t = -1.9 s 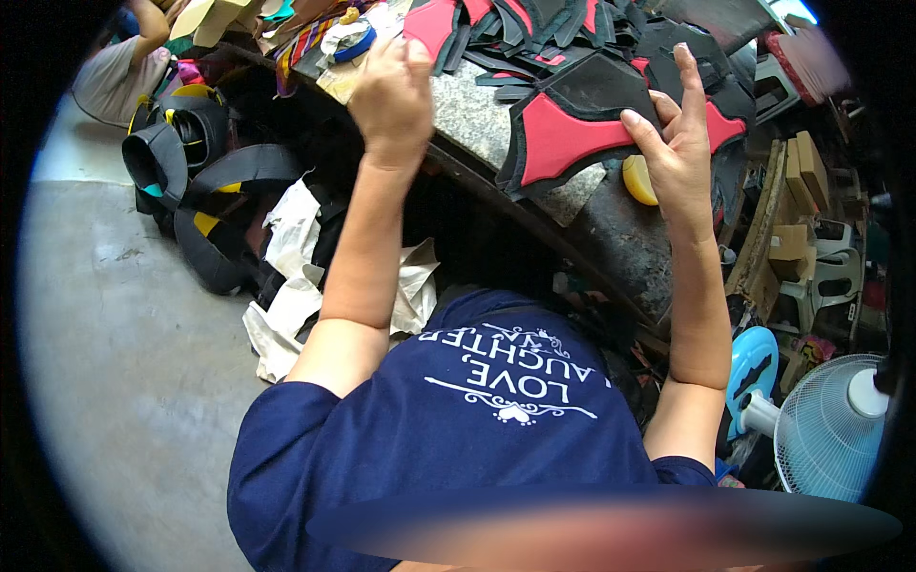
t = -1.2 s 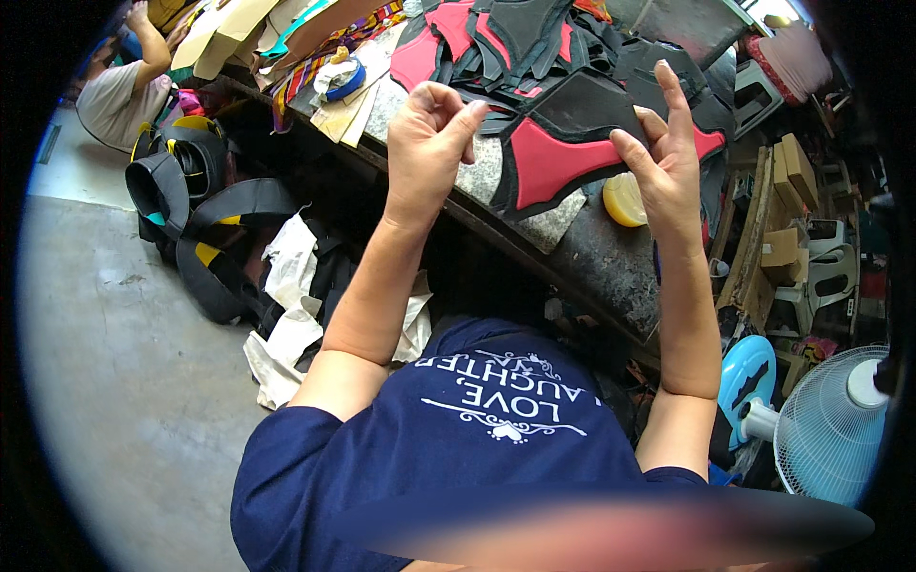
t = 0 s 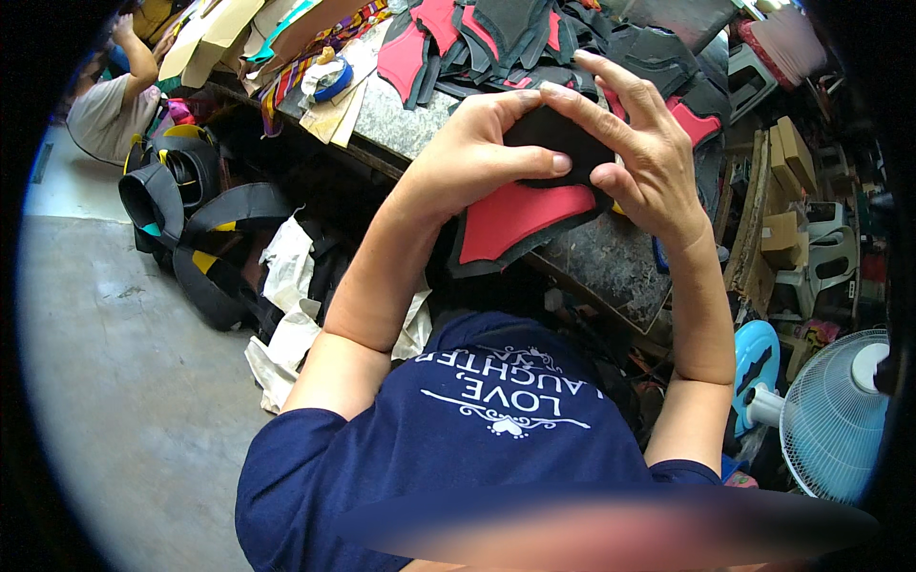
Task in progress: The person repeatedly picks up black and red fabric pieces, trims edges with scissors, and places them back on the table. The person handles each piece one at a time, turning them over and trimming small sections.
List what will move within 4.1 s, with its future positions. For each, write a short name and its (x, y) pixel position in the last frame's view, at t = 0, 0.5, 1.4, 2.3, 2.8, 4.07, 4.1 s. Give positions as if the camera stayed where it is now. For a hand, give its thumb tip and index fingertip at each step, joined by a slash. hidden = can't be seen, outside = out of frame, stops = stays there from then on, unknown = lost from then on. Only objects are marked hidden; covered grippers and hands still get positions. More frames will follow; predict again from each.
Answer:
black and red fabric shoe upper: (541, 179) (531, 160) (502, 120) (493, 150) (505, 158) (484, 79) (478, 77)
blue-handled scissors: (660, 255) (660, 255) (660, 255) (660, 255) (616, 247) (630, 216) (630, 213)
left hand: (561, 165)/(570, 123) (542, 153)/(547, 98) (462, 125)/(491, 93) (442, 76)/(472, 77) (469, 82)/(502, 101) (459, 79)/(477, 66) (459, 83)/(468, 62)
right hand: (589, 192)/(559, 97) (716, 141)/(570, 91) (573, 150)/(608, 62) (678, 252)/(694, 200) (671, 313)/(627, 178) (726, 260)/(631, 156) (729, 256)/(626, 156)

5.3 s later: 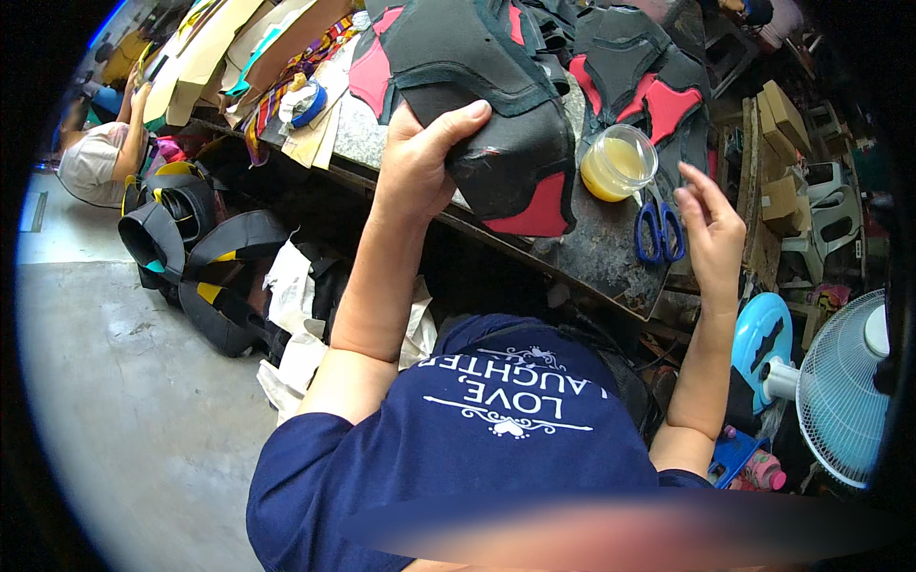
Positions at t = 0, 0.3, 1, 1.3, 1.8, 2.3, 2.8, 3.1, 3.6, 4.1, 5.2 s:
black and red fabric shoe upper: (494, 114) (512, 123) (494, 132) (488, 128) (500, 125) (474, 116) (472, 111) (482, 108) (485, 108) (500, 104) (497, 82)
left hand: (481, 105)/(479, 79) (510, 117)/(501, 83) (486, 108)/(495, 84) (458, 101)/(458, 76) (478, 107)/(480, 79) (413, 96)/(438, 89) (415, 91)/(444, 71) (443, 93)/(451, 68) (453, 86)/(462, 68) (470, 84)/(479, 65) (467, 56)/(476, 37)
right hand: (675, 192)/(680, 162) (698, 134)/(568, 103) (556, 199)/(544, 108) (652, 143)/(568, 104) (644, 129)/(543, 85) (640, 139)/(633, 133) (682, 197)/(668, 172) (657, 163)/(547, 124) (591, 239)/(558, 133) (545, 178)/(555, 84) (630, 162)/(646, 156)

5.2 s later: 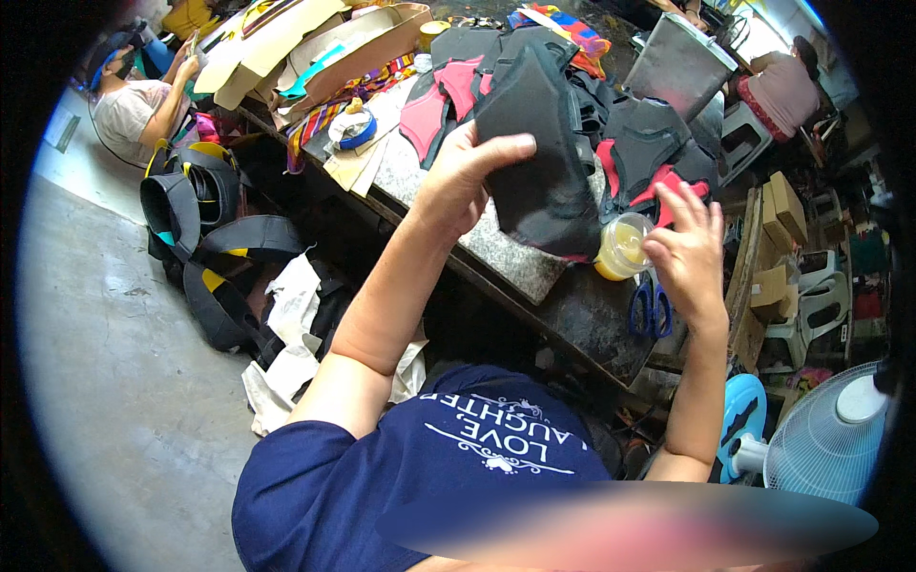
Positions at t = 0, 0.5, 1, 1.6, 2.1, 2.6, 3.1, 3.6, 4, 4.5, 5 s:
black and red fabric shoe upper: (541, 157) (559, 194) (552, 221) (539, 239) (531, 239) (534, 190) (521, 157) (506, 128) (521, 138) (496, 116) (506, 127)
left hand: (523, 130)/(531, 113) (563, 144)/(570, 104) (546, 155)/(561, 118) (529, 174)/(555, 135) (537, 164)/(557, 138) (462, 99)/(506, 104) (525, 173)/(528, 144) (492, 137)/(505, 117) (507, 137)/(524, 122) (484, 119)/(508, 107) (517, 147)/(527, 116)
right hand: (637, 245)/(651, 240) (749, 250)/(663, 135) (721, 203)/(600, 130) (722, 195)/(610, 122) (716, 200)/(579, 153) (578, 237)/(618, 153) (682, 221)/(610, 150) (593, 331)/(553, 228) (571, 260)/(584, 162) (611, 288)/(608, 180) (621, 315)/(582, 190)

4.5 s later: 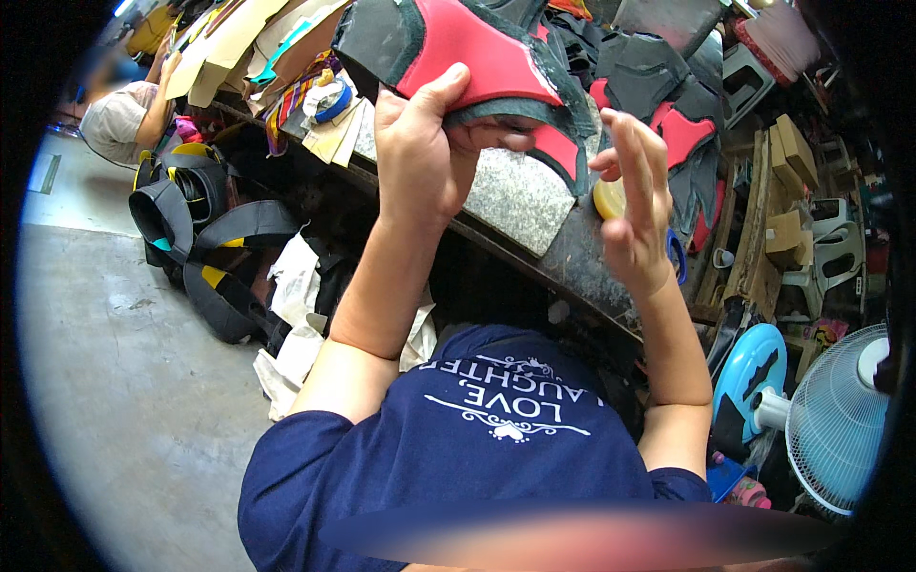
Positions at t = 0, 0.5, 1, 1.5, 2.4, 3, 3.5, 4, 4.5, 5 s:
black and red fabric shoe upper: (465, 60) (477, 68) (519, 94) (643, 107) (673, 102) (664, 75) (681, 87) (688, 103) stops
black and red fabric shoe upper: (503, 27) (503, 27) (503, 27) (503, 27) (503, 27) (503, 27) (503, 27) (516, 18) (491, 63) (508, 153)
left hand: (449, 64)/(475, 48) (489, 89)/(499, 56) (507, 120)/(509, 74) (579, 162)/(585, 116) (566, 142)/(583, 123) (567, 135)/(575, 125) (564, 128)/(577, 118) (531, 32)/outside (506, 91)/(437, 50) (502, 149)/(494, 133)
right hand: (614, 236)/(600, 116) (627, 267)/(570, 129) (651, 214)/(576, 108) (698, 74)/(719, 25) (665, 106)/(713, 71) (663, 70)/(699, 33) (691, 92)/(725, 52) (660, 246)/(685, 177) (670, 236)/(691, 174) (671, 237)/(692, 174)

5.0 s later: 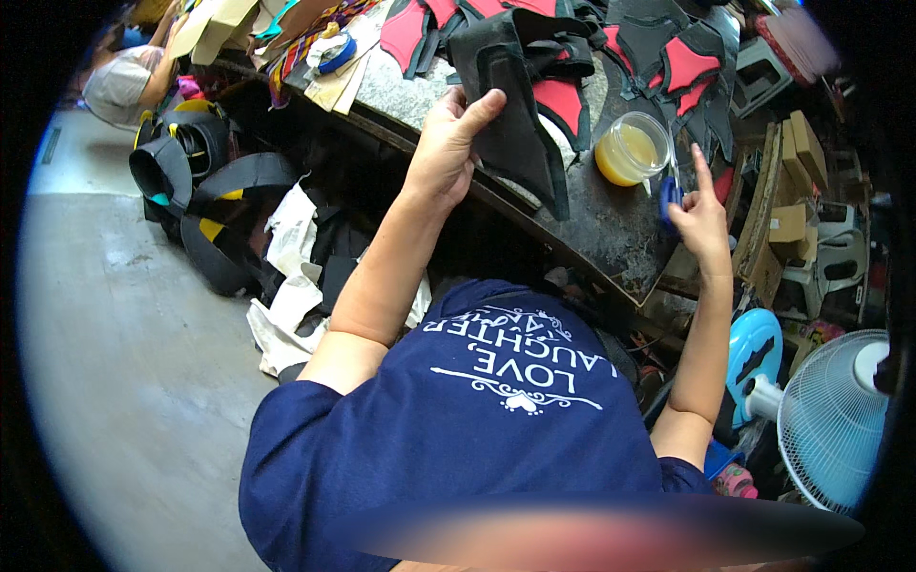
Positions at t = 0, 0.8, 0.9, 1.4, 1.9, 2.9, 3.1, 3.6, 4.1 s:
black and red fabric shoe upper: (510, 103) (540, 168) (548, 166) (540, 154) (536, 151) (537, 124) (547, 140) (551, 175) (545, 177)
left hand: (502, 98)/(496, 84) (513, 154)/(543, 135) (536, 153)/(545, 137) (534, 155)/(535, 124) (528, 154)/(533, 123) (528, 110)/(531, 99) (546, 120)/(545, 87) (550, 151)/(563, 99) (531, 149)/(556, 100)
right hand: (673, 206)/(698, 146) (592, 207)/(620, 120) (609, 186)/(627, 117) (670, 166)/(675, 139) (700, 190)/(587, 149) (655, 144)/(633, 129) (637, 148)/(645, 143) (701, 196)/(647, 100) (678, 159)/(626, 102)

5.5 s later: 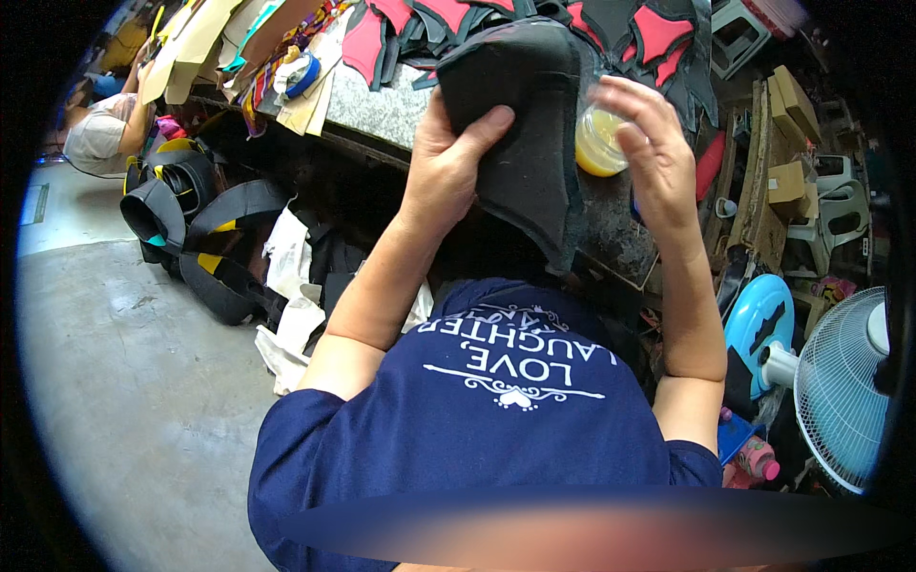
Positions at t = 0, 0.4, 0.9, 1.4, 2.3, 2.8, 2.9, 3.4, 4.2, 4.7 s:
black and red fabric shoe upper: (522, 129) (530, 118) (523, 124) (479, 102) (487, 68) (453, 33) (450, 29) (393, 24) (446, 43) (452, 50)
left hand: (511, 117)/(498, 75) (504, 104)/(490, 69) (499, 102)/(488, 63) (490, 101)/(444, 43) (475, 74)/(452, 0) (432, 46)/outside (433, 45)/outside (392, 42)/(315, 15) (473, 75)/(401, 11) (465, 89)/(415, 10)
right hand: (616, 130)/(603, 82) (629, 174)/(575, 82) (674, 186)/(576, 100) (616, 128)/(616, 117) (700, 205)/(592, 66) (660, 258)/(563, 133) (710, 262)/(594, 117) (621, 196)/(591, 52) (674, 185)/(559, 68) (641, 232)/(535, 120)

